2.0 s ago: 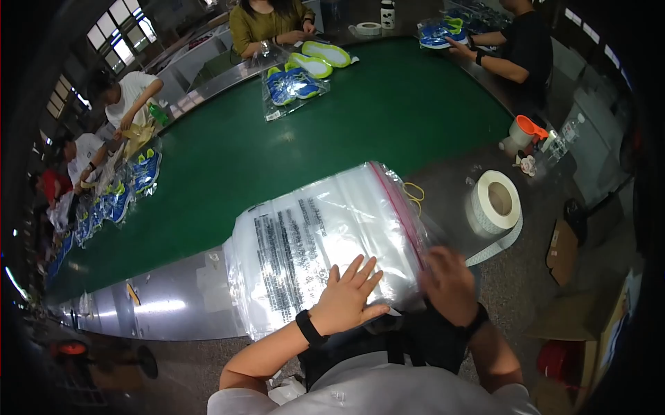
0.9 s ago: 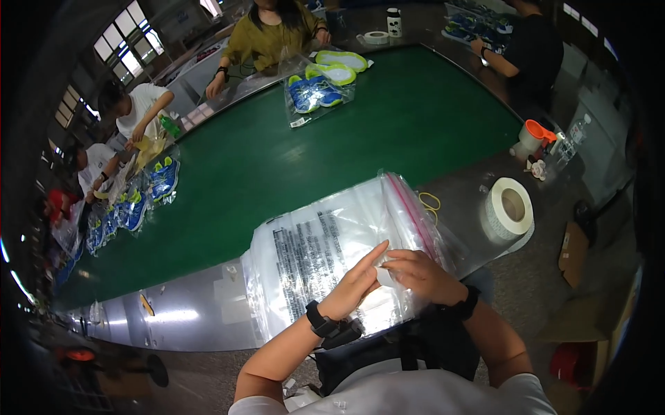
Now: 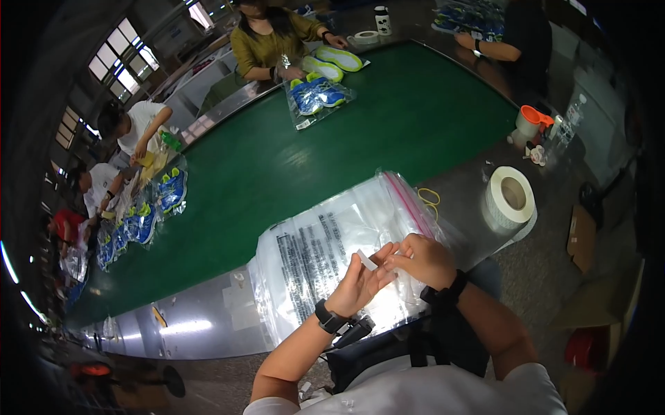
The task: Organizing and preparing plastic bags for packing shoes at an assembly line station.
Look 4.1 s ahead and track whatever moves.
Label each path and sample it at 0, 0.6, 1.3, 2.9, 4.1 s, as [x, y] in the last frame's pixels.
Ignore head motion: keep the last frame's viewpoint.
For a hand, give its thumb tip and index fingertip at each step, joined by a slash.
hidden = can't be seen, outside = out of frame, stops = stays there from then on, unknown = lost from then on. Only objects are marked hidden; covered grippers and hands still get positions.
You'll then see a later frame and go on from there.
small white label: [367, 260] [377, 274] hidden [417, 219] [415, 218]
left hand: [351, 251]/[393, 246] [367, 267]/[392, 245] [396, 303]/[392, 266] [401, 283]/[404, 261] [396, 241]/[387, 244]
right hand: [401, 253]/[409, 254] [427, 244]/[435, 241] [418, 233]/[417, 233] [418, 227]/[412, 228] [424, 212]/[414, 225]

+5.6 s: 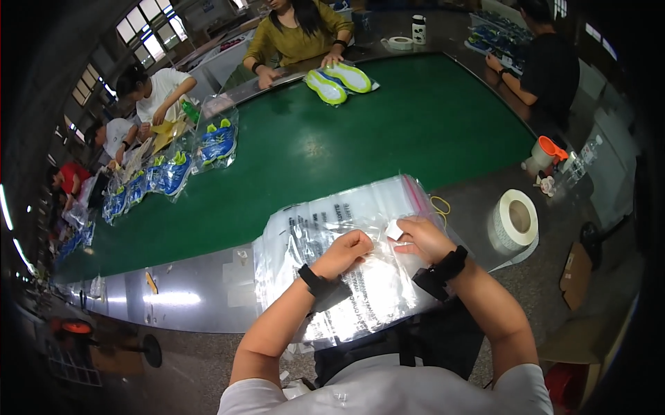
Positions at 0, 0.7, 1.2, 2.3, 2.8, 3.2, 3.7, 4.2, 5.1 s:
stack of clear plastic bags with pink strips: [345, 249] [345, 249] [345, 249] [338, 263] [339, 265] [339, 265] [337, 267] [348, 275] [318, 277]
small white label: [394, 230] [381, 246] [372, 246] hidden hidden hidden hidden hidden hidden
clear plastic bag with pink strip: [353, 278] [345, 279] [344, 281] [334, 286] hidden hidden hidden hidden hidden
left hand: [370, 241]/[367, 247] [367, 249]/[358, 252] [365, 254]/[356, 255] [336, 286]/[347, 249] [318, 228]/[311, 198] [312, 260]/[305, 213] [320, 248]/[325, 211] [348, 238]/[355, 228] [251, 241]/[256, 230]
right hand: [396, 225]/[387, 232] [385, 237]/[389, 248] [375, 239]/[382, 244] [368, 274]/[362, 255] [368, 211]/[364, 182] [377, 229]/[370, 198] [375, 225]/[378, 209] [354, 227]/[351, 212] [382, 342]/[385, 310]

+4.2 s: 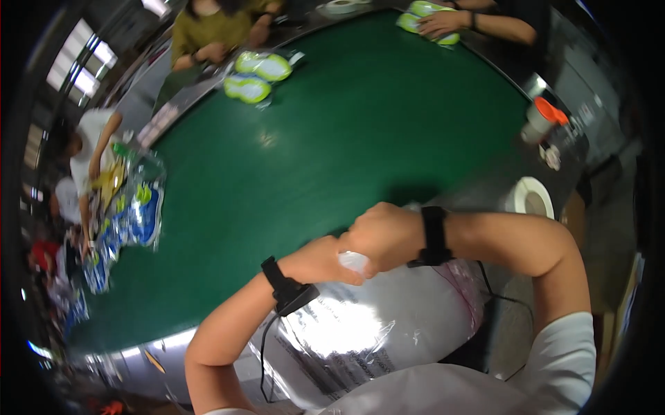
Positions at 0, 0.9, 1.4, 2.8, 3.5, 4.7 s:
stack of clear plastic bags with pink strips: [372, 324] [364, 369] [353, 325] [381, 340] [367, 336] [359, 347]
left hand: [363, 288]/[364, 265] [266, 363]/[265, 347] [119, 290]/[134, 254] [312, 357]/[296, 324] [305, 353]/[278, 324] [291, 357]/[275, 335]
right hand: [366, 271]/[356, 252] [424, 378]/[418, 345] [527, 267]/[521, 214] [375, 412]/[351, 385] [416, 290]/[420, 234] [404, 304]/[383, 269]

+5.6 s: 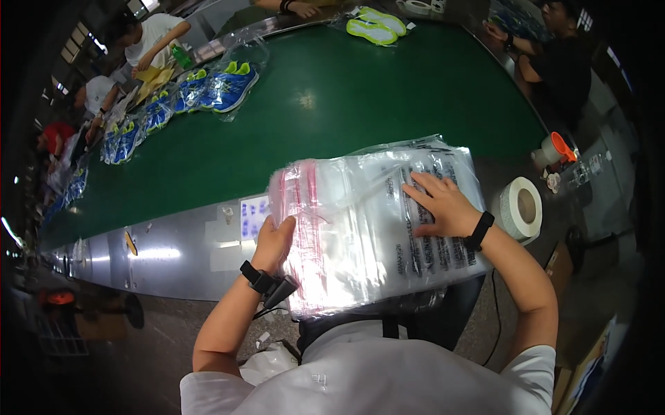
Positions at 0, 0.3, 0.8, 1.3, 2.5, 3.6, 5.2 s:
stack of clear plastic bags with pink strips: [376, 228] [372, 232] [374, 229] [376, 231] [373, 230] [373, 237] [295, 357]
left hand: [293, 217]/[290, 217] [302, 232]/[290, 220] [294, 219]/[295, 218] [306, 228]/[285, 211] [306, 247]/[280, 209] [283, 253]/[282, 235] [141, 305]/[173, 282]
right hand: [418, 235]/[408, 188] [412, 234]/[401, 199] [391, 272]/[372, 256] [346, 252]/[360, 230] [332, 234]/[341, 218] [395, 297]/[384, 284] [595, 269]/[612, 232]

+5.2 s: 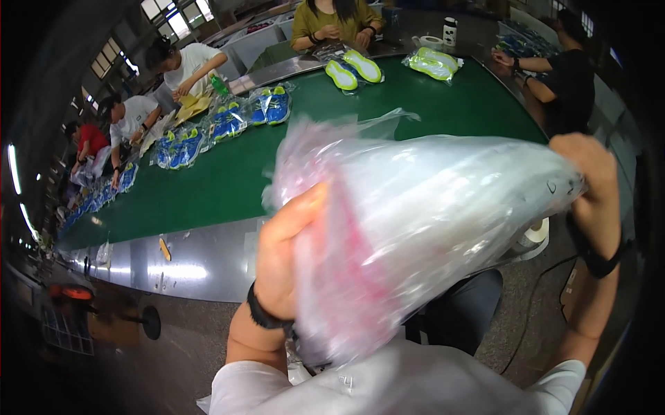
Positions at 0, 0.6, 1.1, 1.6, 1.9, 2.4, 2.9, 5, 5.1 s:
stack of clear plastic bags with pink strips: [416, 223] [384, 241] [375, 244] [369, 239] [374, 238] [361, 241] [358, 242] [330, 255] [330, 255]
small white label: hidden [343, 247] [329, 242] [329, 242] [329, 242] [329, 242] [329, 242] hidden hidden
clear plastic bag with black lettering: hidden hidden hidden hidden hidden [277, 267] [143, 277] [318, 238] [323, 251]
left hand: [309, 198]/[345, 179] [295, 213]/[319, 211] [317, 284]/[308, 249] [339, 285]/[322, 250] [279, 278]/[257, 256] [270, 253]/[268, 252] [107, 227]/[110, 204] [260, 213]/[281, 213] [266, 209]/[285, 210]
right hand: [561, 176]/[560, 151] [407, 195]/[400, 183] [403, 193]/[385, 173] [419, 286]/[409, 272] [421, 288]/[414, 272] [362, 295]/[365, 257] [365, 299]/[363, 259] [417, 228]/[438, 178] [421, 219]/[431, 197]

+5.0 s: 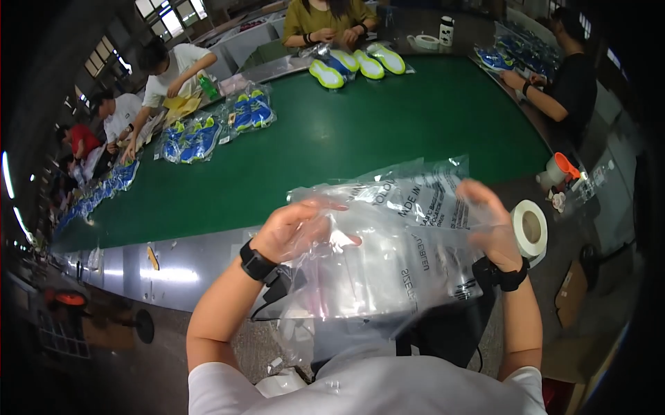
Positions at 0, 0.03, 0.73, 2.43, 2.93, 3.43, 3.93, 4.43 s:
clear plastic bag with black lettering: [379, 244] [379, 257] [381, 234] [332, 243] [355, 202] [355, 217] [354, 233] [332, 258]
left hand: [311, 218]/[335, 218] [315, 213]/[336, 214] [349, 297]/[365, 261] [325, 293]/[324, 243] [313, 292]/[313, 250] [287, 290]/[295, 255] [288, 290]/[287, 250] [349, 370]/[355, 364]
right hand: [473, 231]/[486, 184] [472, 222]/[477, 202] [467, 215]/[472, 219] [442, 291]/[440, 256] unknown

